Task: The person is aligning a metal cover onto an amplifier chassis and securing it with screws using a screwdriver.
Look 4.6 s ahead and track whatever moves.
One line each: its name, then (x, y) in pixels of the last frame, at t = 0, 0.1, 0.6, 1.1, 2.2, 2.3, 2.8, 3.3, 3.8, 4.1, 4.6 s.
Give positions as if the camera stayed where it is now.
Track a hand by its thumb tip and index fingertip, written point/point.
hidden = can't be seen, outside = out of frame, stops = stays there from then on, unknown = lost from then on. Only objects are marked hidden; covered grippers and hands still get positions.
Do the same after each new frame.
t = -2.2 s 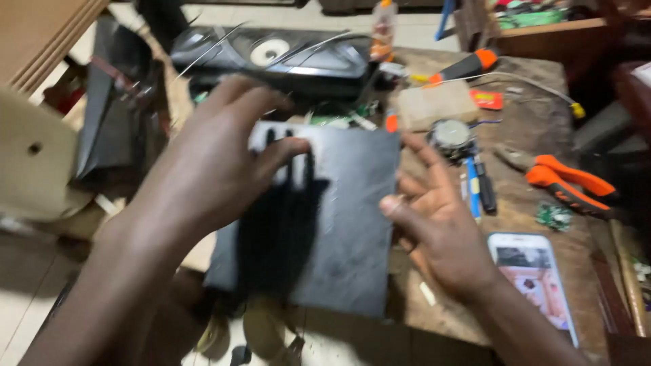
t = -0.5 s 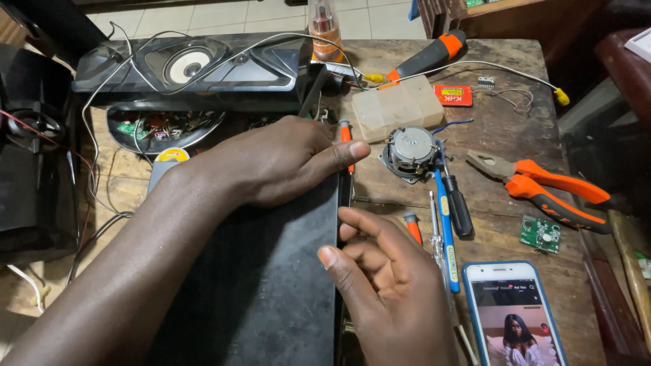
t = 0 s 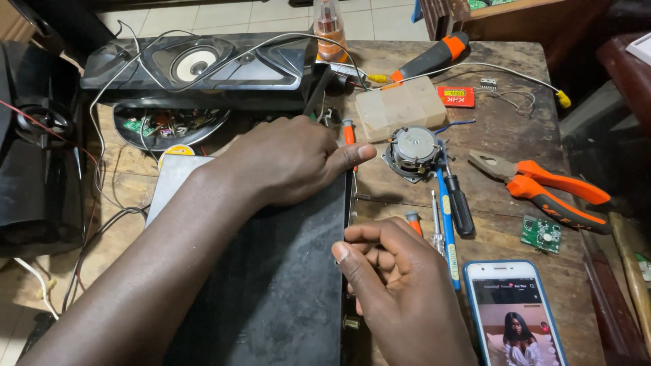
left hand: (368, 149)/(312, 182) (368, 147)/(317, 179) (246, 141)/(232, 129) (151, 211)/(160, 239) (183, 169)/(187, 189) (191, 165)/(183, 185) (192, 167)/(187, 174) (198, 171)/(181, 168) (216, 244)/(161, 212) (186, 259)/(164, 236) (162, 271)/(159, 242)
right hand: (342, 257)/(340, 245) (342, 261)/(340, 246) (346, 261)/(344, 250) (340, 264)/(342, 255) (331, 267)/(336, 273) (331, 265)/(336, 275) (330, 268)/(343, 268) (331, 269)/(344, 265) (334, 323)/(346, 290) outside/(303, 317) outside/(298, 343)

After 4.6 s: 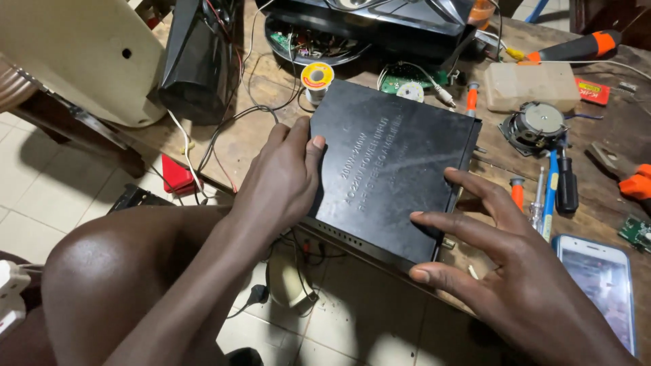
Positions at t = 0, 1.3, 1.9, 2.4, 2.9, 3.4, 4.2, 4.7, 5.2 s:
black metal amplifier case cover: (381, 168) (371, 171) (371, 172) (371, 172) (372, 173) (390, 170) (386, 164) (387, 158) (392, 158)
left hand: (318, 141)/(307, 124) (279, 196)/(274, 207) (281, 198)/(277, 204) (284, 202)/(279, 198) (284, 200)/(271, 171) (440, 132)/(415, 82) (472, 143)/(459, 109) (489, 112)/(475, 109) (435, 90)/(403, 63)
right hand: (416, 279)/(410, 231) (427, 265)/(440, 292) (422, 270)/(443, 291) (424, 273)/(452, 291) (421, 278)/(444, 287) (471, 205)/(497, 154) (465, 204)/(473, 151) (462, 203)/(472, 152) (463, 203)/(486, 147)

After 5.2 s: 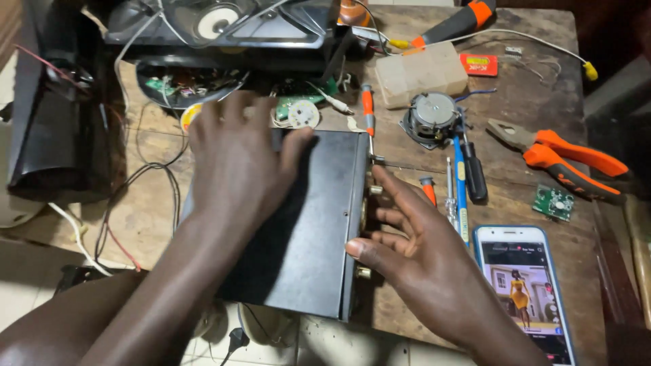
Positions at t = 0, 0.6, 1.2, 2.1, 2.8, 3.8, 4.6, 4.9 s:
left hand: (307, 128)/(269, 106) (229, 159)/(236, 134) (244, 182)/(239, 125) (297, 194)/(245, 143) (300, 203)/(250, 143) (324, 273)/(315, 210) (322, 273)/(317, 212) (319, 276)/(317, 210)
right hand: (354, 251)/(375, 174) (349, 250)/(369, 182) (341, 255)/(366, 179) (352, 266)/(368, 186) (346, 277)/(358, 188) (349, 269)/(363, 194) (351, 271)/(363, 202) (349, 274)/(366, 202)

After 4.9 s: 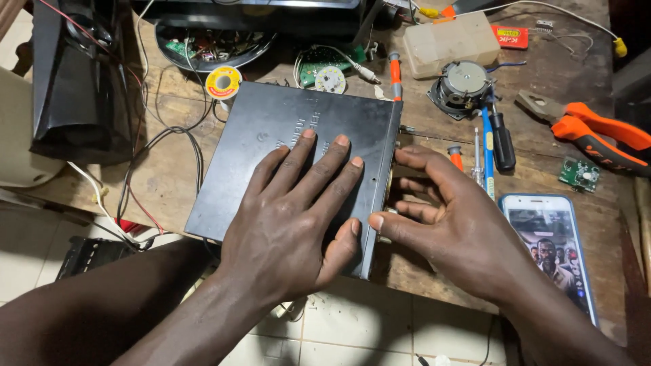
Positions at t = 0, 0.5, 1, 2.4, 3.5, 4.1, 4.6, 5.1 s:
left hand: (350, 226)/(350, 162) (353, 225)/(347, 162) (347, 190)/(347, 179) (344, 179)/(334, 122) (352, 183)/(324, 108) (352, 181)/(327, 109) (352, 178)/(330, 104) (333, 159)/(298, 87)
right hand: (380, 226)/(396, 161) (486, 143)/(475, 135) (481, 104)/(481, 89) (493, 82)/(496, 78) (392, 194)/(365, 174) (362, 191)/(366, 185) (362, 178)/(397, 190) (396, 149)/(405, 163)

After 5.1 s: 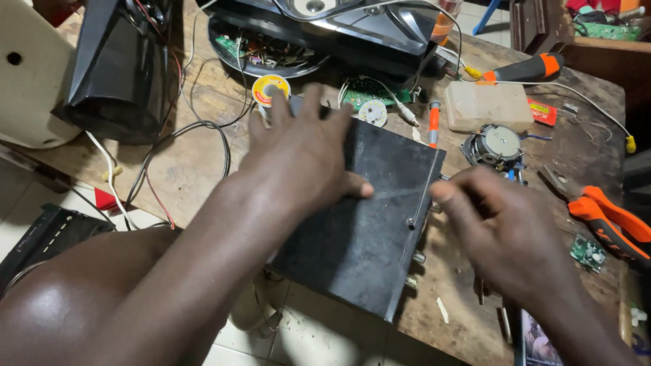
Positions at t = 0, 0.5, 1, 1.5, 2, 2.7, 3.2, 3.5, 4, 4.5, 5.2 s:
black-handled screwdriver: (522, 198) (522, 198) (522, 198) (522, 198) (522, 198) (522, 198) (522, 198) (522, 198) (525, 212) (551, 180) (427, 210)
left hand: (368, 189)/(345, 112) (333, 134)/(273, 122) (347, 134)/(280, 123) (348, 138)/(277, 120) (384, 213)/(377, 175) (389, 247)/(401, 185) (383, 246)/(406, 189) (386, 250)/(402, 190) (370, 277)/(395, 204) (393, 241)/(398, 210) (400, 232)/(400, 223)
right hand: (437, 195)/(440, 209) (431, 188)/(429, 150) (434, 194)/(440, 148) (433, 190)/(439, 155) (454, 196)/(452, 169) (421, 239)/(416, 219) (413, 237)/(418, 225) (403, 239)/(422, 231) (539, 195)/(548, 187) (559, 208)/(561, 203) (439, 219)/(428, 154)

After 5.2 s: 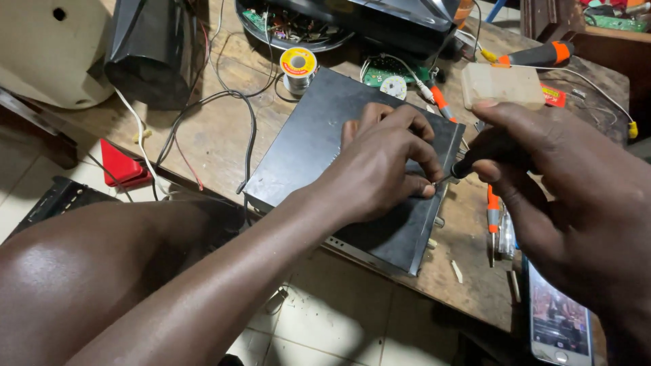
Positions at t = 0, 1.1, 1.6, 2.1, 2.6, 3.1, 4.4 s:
black-handled screwdriver: (470, 165) (447, 170) (443, 165) (447, 158) (448, 159) (453, 156) (475, 157)
left hand: (431, 196)/(432, 188) (435, 195)/(435, 184) (430, 195)/(425, 185) (431, 193)/(419, 179) (430, 191)/(429, 158) (437, 192)/(430, 184) (430, 196)/(432, 188)
right hand: (486, 168)/(482, 105) (483, 204)/(430, 125) (458, 193)/(423, 128) (463, 185)/(422, 117) (460, 195)/(420, 121) (441, 177)/(429, 113) (459, 165)/(484, 136)

